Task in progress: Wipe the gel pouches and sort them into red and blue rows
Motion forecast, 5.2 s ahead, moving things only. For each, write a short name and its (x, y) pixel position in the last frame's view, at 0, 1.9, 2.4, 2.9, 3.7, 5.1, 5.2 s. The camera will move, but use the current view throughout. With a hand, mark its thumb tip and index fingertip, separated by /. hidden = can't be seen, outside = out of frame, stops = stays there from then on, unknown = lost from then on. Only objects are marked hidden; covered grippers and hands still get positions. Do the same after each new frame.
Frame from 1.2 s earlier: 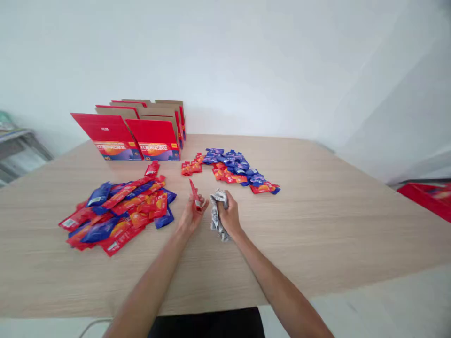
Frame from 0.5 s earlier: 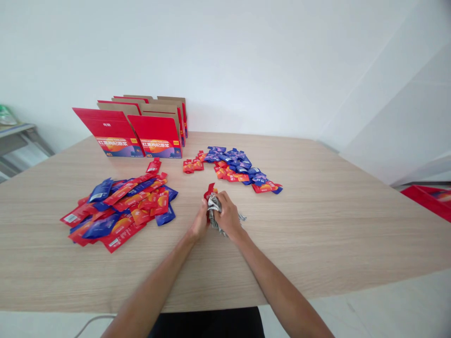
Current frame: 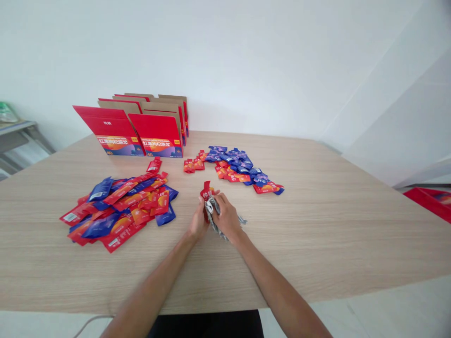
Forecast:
gray and white patterned cloth: (213, 213) (208, 225) (207, 226) (206, 225) (212, 214) (215, 213) (211, 217)
red gel pouch: (206, 197) hidden (128, 173) stops
red gel pouch: (189, 166) (189, 166) (189, 166) (190, 164) (206, 194) (209, 197) (204, 194)
left hand: (204, 194)/(217, 194) (141, 174)/(138, 173) (184, 165)/(183, 163) (196, 166)/(192, 168) (203, 195)/(211, 199) (206, 198)/(215, 197) (200, 196)/(211, 195)
right hand: (213, 206)/(208, 200) (201, 217)/(198, 211) (199, 218)/(197, 211) (200, 217)/(198, 210) (211, 208)/(207, 202) (213, 205)/(208, 199) (208, 210)/(203, 204)

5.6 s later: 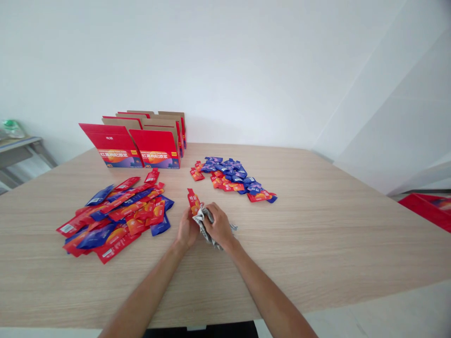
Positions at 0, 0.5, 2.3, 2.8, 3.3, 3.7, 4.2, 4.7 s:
gray and white patterned cloth: (206, 225) (213, 219) (207, 229) (205, 229) (208, 231) (210, 235) (209, 233) (205, 224)
red gel pouch: (195, 204) (196, 208) (146, 179) hidden hidden hidden hidden hidden
red gel pouch: (233, 187) (233, 187) (233, 187) (233, 187) (233, 187) (233, 187) (223, 183) (195, 201)
left hand: (193, 205)/(200, 204) (193, 203)/(200, 199) (152, 183)/(154, 176) unknown
right hand: (204, 215)/(201, 213) (210, 209)/(209, 209) (201, 222)/(197, 218) (201, 222)/(197, 216) (204, 222)/(202, 218) (203, 225)/(201, 218) (203, 224)/(201, 220) (204, 217)/(200, 211)

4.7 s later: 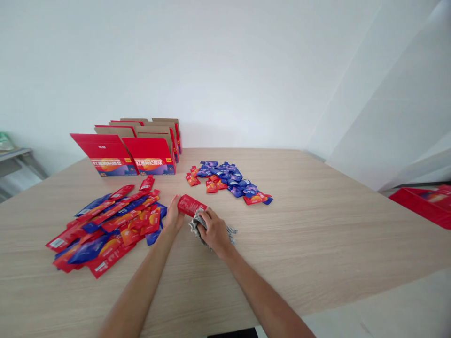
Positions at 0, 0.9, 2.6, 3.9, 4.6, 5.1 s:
gray and white patterned cloth: (202, 230) (215, 223) (213, 224) (210, 227) (200, 240) (203, 238)
red gel pouch: (191, 207) (211, 226) (185, 215) (204, 225) (138, 190) hidden
left hand: (182, 192)/(181, 198) (207, 218)/(214, 215) (187, 209)/(185, 199) (199, 211)/(209, 209) (148, 186)/(145, 182) (137, 195)/(131, 194)
right hand: (200, 223)/(195, 217) (213, 210)/(210, 207) (214, 206)/(212, 208) (209, 218)/(204, 215) (195, 234)/(190, 230) (198, 232)/(193, 227)

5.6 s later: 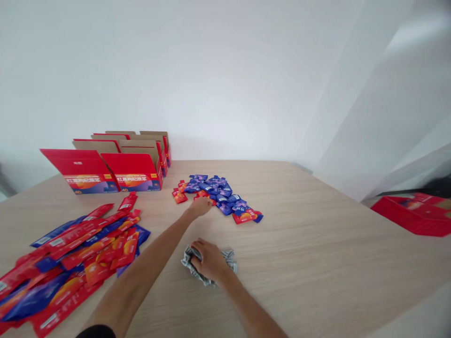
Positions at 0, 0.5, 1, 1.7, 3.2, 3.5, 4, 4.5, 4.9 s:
gray and white patterned cloth: (197, 267) (200, 269) (200, 267) (200, 268) (194, 266) (217, 245) (200, 261) (212, 249) (198, 264)
blue gel pouch: hidden hidden hidden (215, 199) (195, 233) (203, 252) (199, 239) (192, 236) (193, 233)
right hand: (193, 259)/(189, 251) (191, 260)/(186, 249) (190, 260)/(187, 251) (194, 256)/(188, 250) (191, 255)/(185, 249) (216, 232)/(212, 225) (198, 250)/(192, 245) (211, 238)/(210, 236) (197, 253)/(190, 249)

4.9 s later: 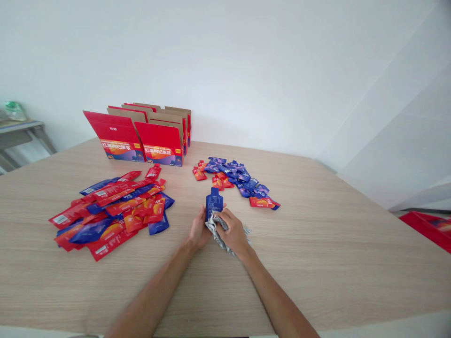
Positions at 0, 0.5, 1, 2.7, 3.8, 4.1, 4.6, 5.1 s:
gray and white patterned cloth: (218, 232) (236, 219) (230, 222) (217, 234) (217, 241) (217, 236) (213, 230) (230, 223)
blue gel pouch: (214, 206) (228, 230) (223, 224) hidden hidden hidden hidden hidden
blue gel pouch: (245, 192) (245, 192) (245, 192) (245, 192) (241, 188) (235, 193) (219, 205) (222, 231)
left hand: (208, 203)/(220, 202) (228, 218)/(234, 219) (221, 214)/(228, 214) (147, 181)/(141, 183) (243, 199)/(242, 195) (237, 198)/(236, 189) (213, 208)/(223, 206) (219, 218)/(227, 219)
right hand: (218, 223)/(211, 218) (237, 209)/(232, 203) (230, 214)/(225, 207) (212, 225)/(209, 219) (209, 228)/(207, 222) (212, 226)/(209, 219) (212, 225)/(207, 218) (229, 213)/(225, 207)

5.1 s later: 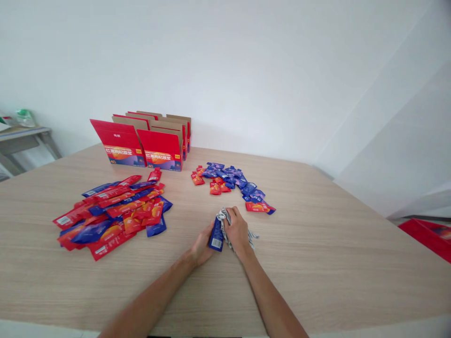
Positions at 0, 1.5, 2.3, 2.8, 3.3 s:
gray and white patterned cloth: (225, 226) (216, 233) (210, 240) (223, 226) (217, 232)
blue gel pouch: (217, 234) (205, 218) (204, 215) (218, 238) (213, 233)
left hand: (215, 221)/(223, 222) (205, 212)/(210, 210) (200, 209)/(216, 210) (216, 220)/(227, 221) (211, 217)/(223, 216)
right hand: (225, 217)/(221, 210) (214, 225)/(211, 223) (208, 232)/(202, 227) (221, 219)/(217, 214) (216, 224)/(210, 219)

